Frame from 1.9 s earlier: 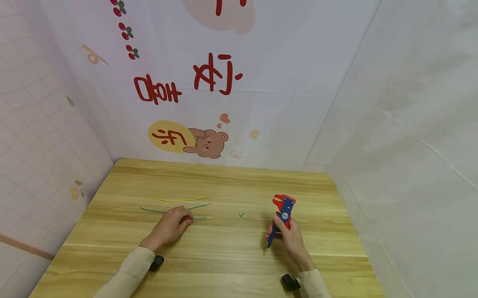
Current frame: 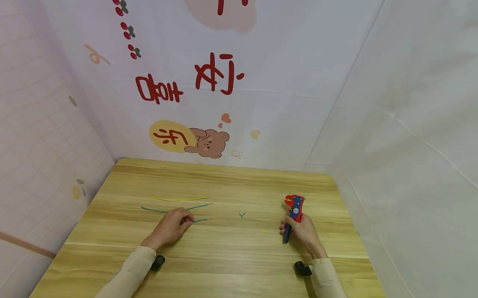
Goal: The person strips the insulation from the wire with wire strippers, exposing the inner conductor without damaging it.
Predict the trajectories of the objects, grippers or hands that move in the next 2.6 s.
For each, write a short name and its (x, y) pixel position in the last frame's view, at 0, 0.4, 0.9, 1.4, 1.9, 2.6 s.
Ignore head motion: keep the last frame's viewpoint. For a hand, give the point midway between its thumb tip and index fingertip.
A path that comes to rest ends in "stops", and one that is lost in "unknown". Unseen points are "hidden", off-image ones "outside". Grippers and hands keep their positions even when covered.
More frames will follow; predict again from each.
right hand: (286, 218) (285, 219) (287, 221) (290, 222) (295, 221) (296, 221)

